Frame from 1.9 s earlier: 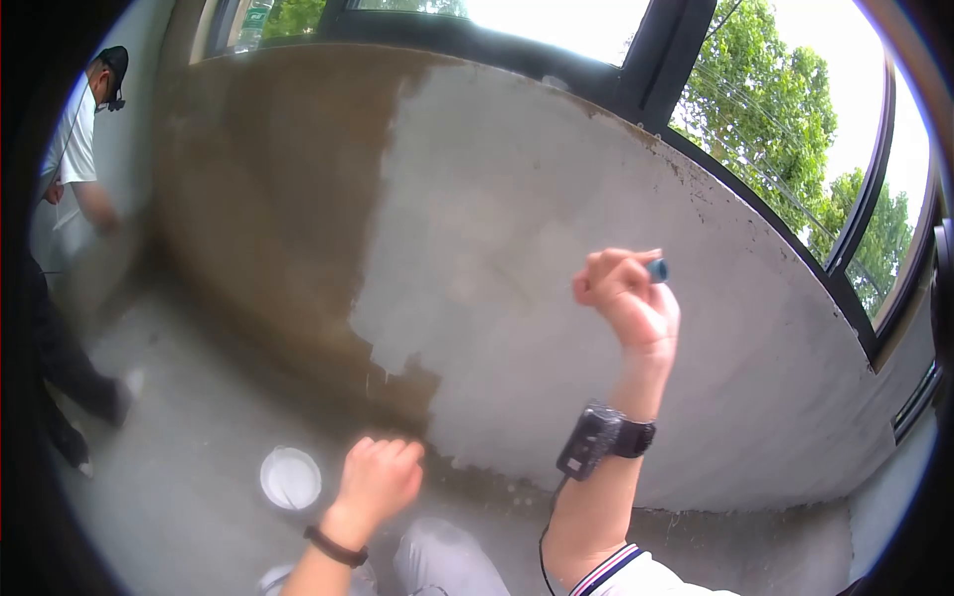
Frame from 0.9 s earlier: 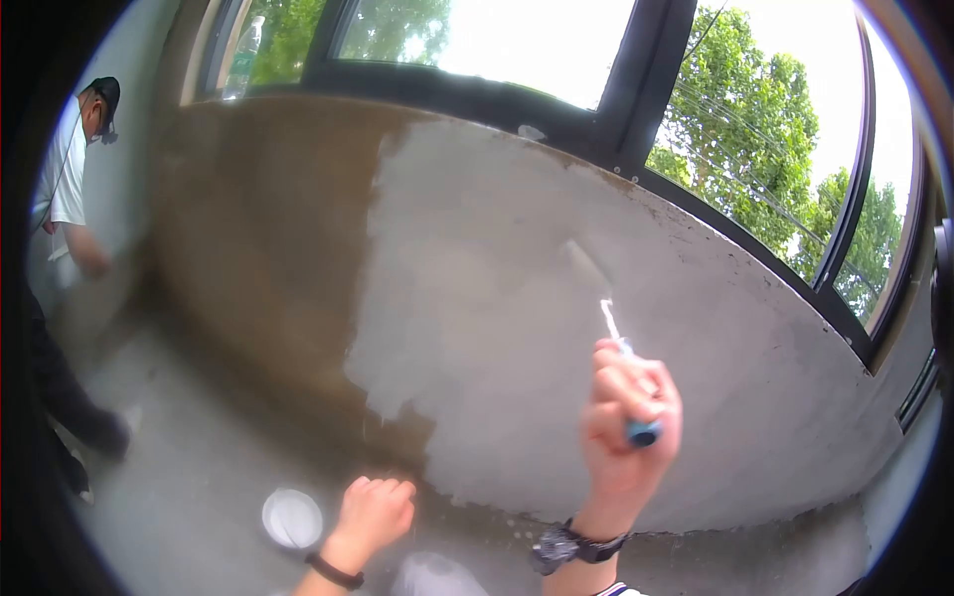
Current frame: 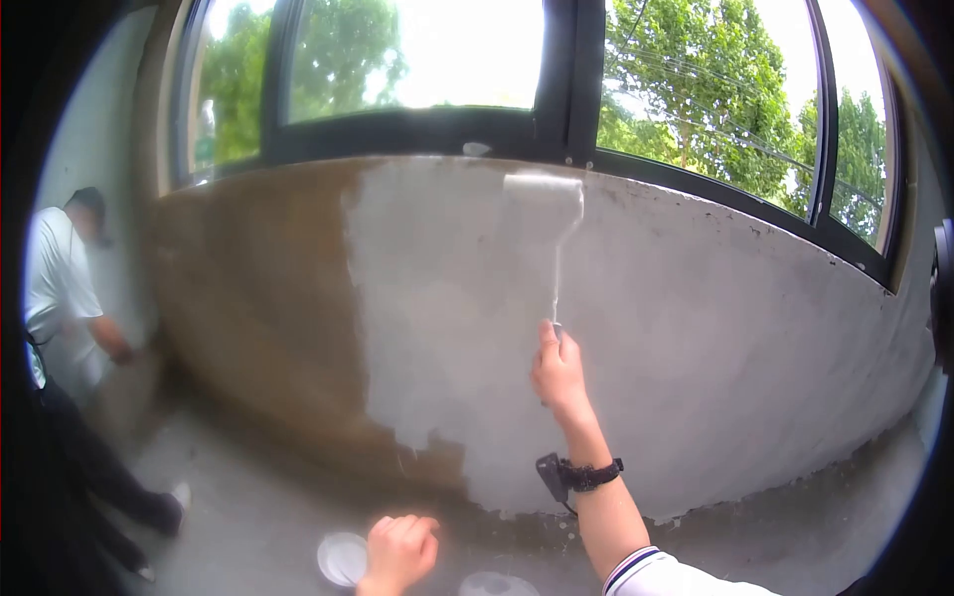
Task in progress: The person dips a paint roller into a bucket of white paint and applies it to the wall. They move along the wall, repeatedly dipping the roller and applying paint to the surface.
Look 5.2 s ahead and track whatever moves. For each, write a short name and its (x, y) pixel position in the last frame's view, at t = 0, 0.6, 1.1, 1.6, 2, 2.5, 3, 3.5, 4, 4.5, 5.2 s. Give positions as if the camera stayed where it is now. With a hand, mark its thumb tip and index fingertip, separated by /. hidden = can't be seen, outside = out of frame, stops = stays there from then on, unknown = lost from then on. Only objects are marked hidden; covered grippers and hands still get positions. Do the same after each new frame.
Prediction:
small paint roller with blue handle: (559, 253) (509, 255) (504, 425) (476, 394) (493, 492) (465, 417) (489, 485) (464, 482) (452, 474) (498, 491) (503, 497)
left hand: (428, 535)/(434, 529) (427, 539)/(435, 535) (402, 534)/(411, 531) (395, 544)/(404, 538) (347, 553)/(354, 548) (325, 554)/(332, 548) (336, 562)/(337, 556) (340, 551)/(339, 547) (356, 543)/(356, 538) stops
right hand: (544, 331)/(541, 361) (500, 329)/(501, 351) (496, 463)/(501, 471) (471, 442)/(475, 450) (487, 516)/(490, 520) (459, 464)/(461, 470) (486, 516)/(489, 525) (461, 487)/(464, 499) (452, 501)/(459, 505) (503, 523)/(513, 522) (506, 524)/(520, 525)

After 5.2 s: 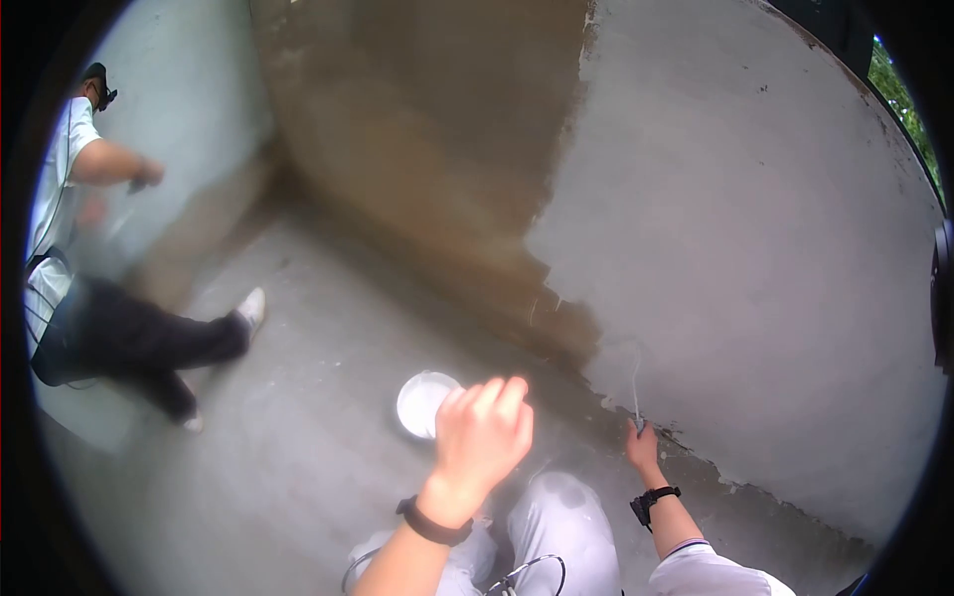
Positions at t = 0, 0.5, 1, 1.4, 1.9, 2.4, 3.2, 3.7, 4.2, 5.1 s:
small paint roller with blue handle: (635, 384) (593, 330) (589, 327) (618, 357) (597, 335) (643, 383) (669, 425) hidden hidden hidden
small white paint bucket: (426, 404) (426, 404) (426, 404) (426, 404) (426, 404) (426, 404) (426, 404) (408, 401) (376, 396) (124, 63)
left hand: (513, 402)/(519, 395) (521, 403)/(528, 396) (531, 402)/(537, 395) (519, 401)/(526, 393) (507, 389)/(515, 379) (507, 389)/(511, 382) (407, 401)/(392, 379) unknown
right hand: (627, 416)/(636, 422) (601, 376)/(603, 386) (614, 375)/(614, 387) (629, 387)/(626, 398) (614, 375)/(611, 378) (654, 410)/(660, 407) (674, 466)/(670, 478) unknown

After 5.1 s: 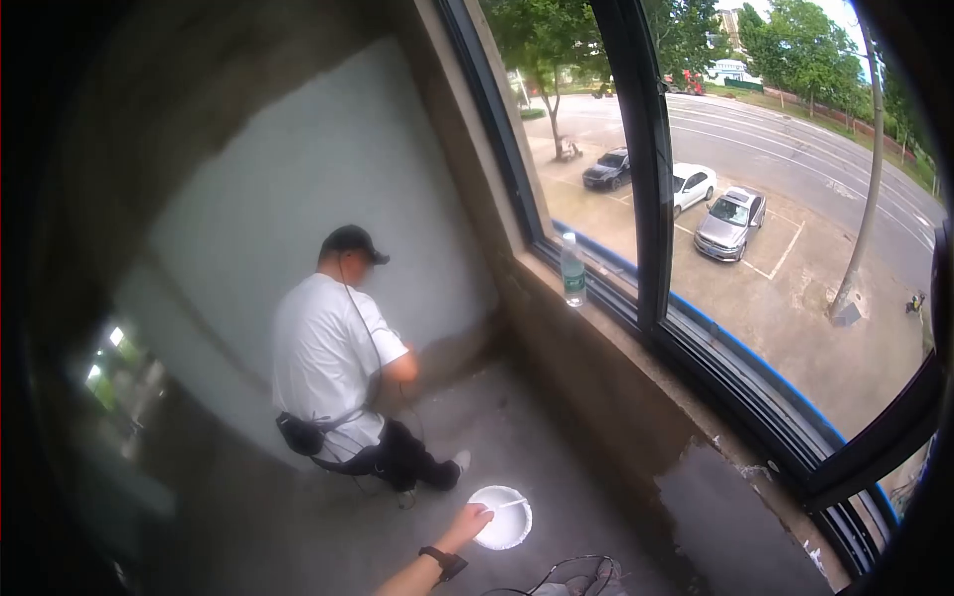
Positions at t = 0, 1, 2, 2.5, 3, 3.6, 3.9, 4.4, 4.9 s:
small paint roller with blue handle: hidden (596, 491) (525, 470) (525, 471) (527, 456) (534, 468) (533, 473) (540, 486) (551, 492)
small white paint bucket: (501, 517) (514, 418) (511, 406) (516, 409) (504, 407) (500, 406) (518, 415) (545, 440) (557, 445)
left hand: (492, 513)/(490, 517) (509, 455)/(514, 451) (492, 442)/(504, 437) (500, 443)/(513, 439) (495, 439)/(507, 435) (492, 440)/(504, 433) (496, 440)/(507, 436) (503, 446)/(516, 443) (512, 450)/(525, 446)
right hand: (734, 580)/(731, 585) (594, 530)/(594, 538) (527, 487)/(528, 495) (523, 491)/(531, 489) (528, 493)/(538, 488) (539, 505)/(545, 506) (540, 504)/(547, 502) (547, 524)/(549, 521) (552, 524)/(548, 523)

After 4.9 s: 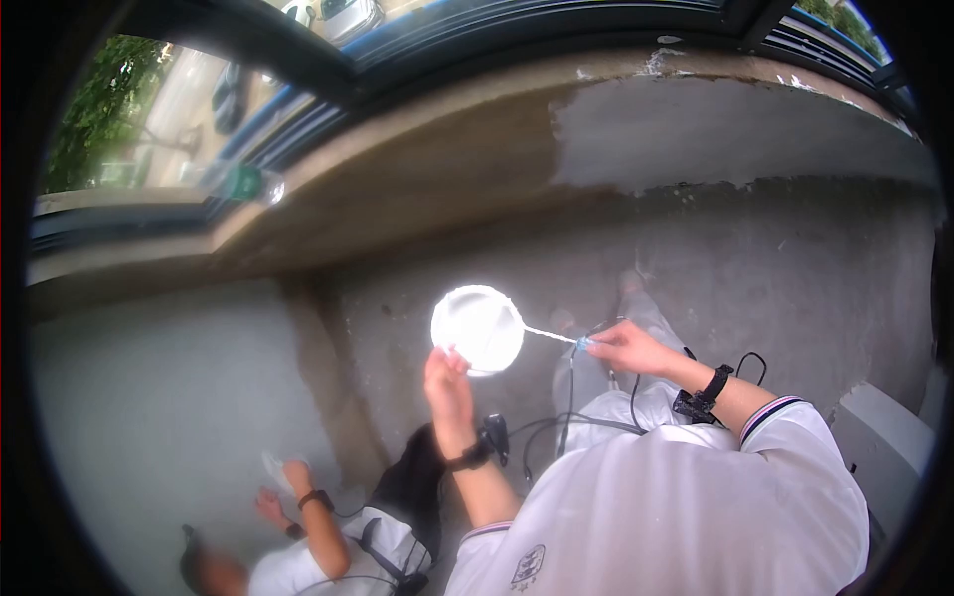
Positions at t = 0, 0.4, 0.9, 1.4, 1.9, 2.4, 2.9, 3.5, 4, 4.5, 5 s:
small paint roller with blue handle: (537, 332) (537, 327) (531, 327) (516, 336) (505, 341) (497, 342) (504, 341) (514, 347) (522, 313) (614, 164) (593, 157)
small white paint bucket: (477, 329) (480, 327) (474, 322) (457, 330) (444, 336) (438, 344) (444, 345) (456, 349) (455, 347) (460, 333) (453, 329)
left hand: (452, 369)/(452, 346) (456, 361)/(456, 341) (456, 358)/(456, 338) (453, 352)/(451, 340) (443, 357)/(441, 346) (437, 362)/(437, 351) (440, 368)/(439, 353) (446, 372)/(444, 357) (437, 371)/(437, 351) (422, 348)/(426, 343) (419, 343)/(421, 344)
right hand: (589, 349)/(583, 351) (591, 346)/(585, 349) (583, 348)/(580, 345) (574, 351)/(568, 350) (559, 356)/(556, 352) (554, 360)/(550, 358) (560, 361)/(557, 352) (574, 370)/(569, 360) (589, 344)/(581, 328) (639, 240)/(641, 251) (608, 234)/(605, 246)

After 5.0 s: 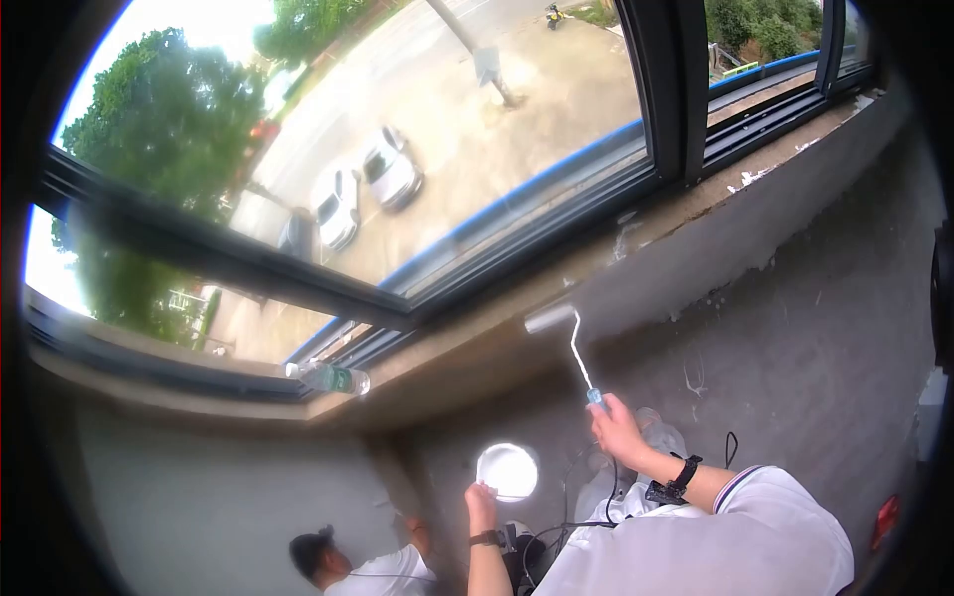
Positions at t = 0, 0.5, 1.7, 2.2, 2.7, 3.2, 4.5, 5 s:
small paint roller with blue handle: (575, 350) (561, 359) (569, 356) (582, 357) (588, 359) (573, 386) (532, 375) (548, 366)
small white paint bucket: (507, 472) (506, 473) (502, 471) (513, 454) (517, 445) (517, 459) (495, 492) (498, 501)
left hand: (481, 484)/(482, 484) (496, 483)/(497, 478) (496, 488)/(494, 483) (506, 477)/(507, 469) (512, 468)/(512, 463) (508, 469)/(510, 465) (488, 503)/(485, 503) (491, 518)/(486, 517)
right hand: (591, 405)/(592, 412) (573, 401)/(574, 407) (577, 379)/(582, 383) (588, 371)/(594, 375) (592, 377)/(597, 379) (585, 411)/(591, 415) (547, 399)/(548, 405) (557, 386)/(563, 389)

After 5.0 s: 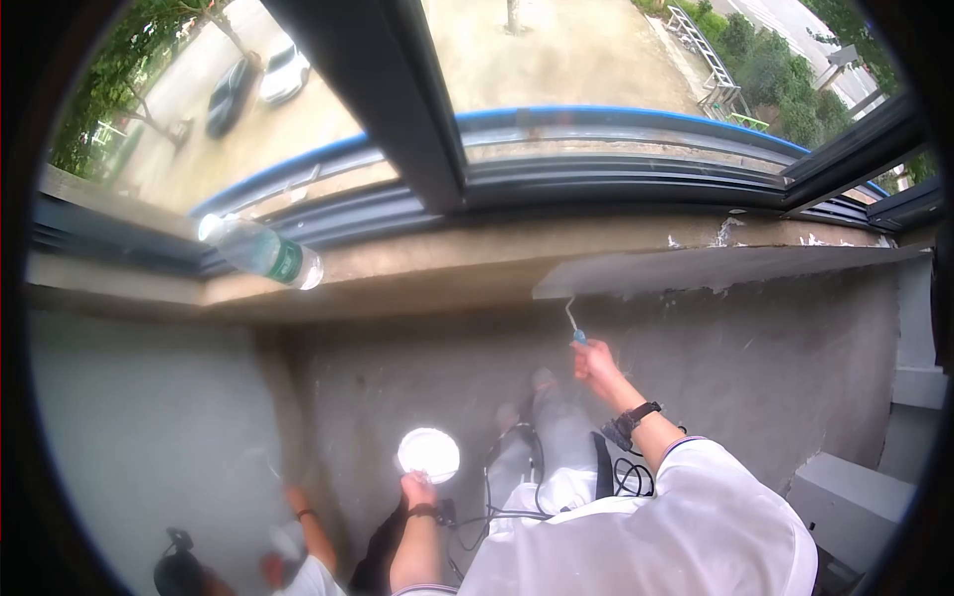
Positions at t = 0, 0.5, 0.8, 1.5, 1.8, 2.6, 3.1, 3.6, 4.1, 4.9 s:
small paint roller with blue handle: (569, 314) (561, 305) (579, 313) (635, 354) (645, 348) (598, 313) (622, 319) (668, 344) (672, 347) (610, 313)
small white paint bucket: (428, 454) (430, 439) (432, 426) (434, 436) (426, 449) (432, 452) (438, 446) (437, 447) stops
left hand: (417, 475)/(412, 473) (413, 460)/(412, 465) (418, 446)/(413, 444) (418, 441)/(418, 444) (410, 455)/(412, 454) (421, 476)/(416, 475) (427, 464)/(421, 467) (426, 460)/(421, 463) (421, 467)/(415, 470) (419, 468)/(416, 469)
right hand: (574, 342)/(580, 348) (562, 331)/(566, 335) (586, 340)/(588, 347) (666, 408)/(652, 404) (677, 410)/(664, 406) (601, 338)/(608, 342) (632, 354)/(635, 359) (687, 411)/(675, 399) (687, 421)/(678, 405) (615, 342)/(616, 344)

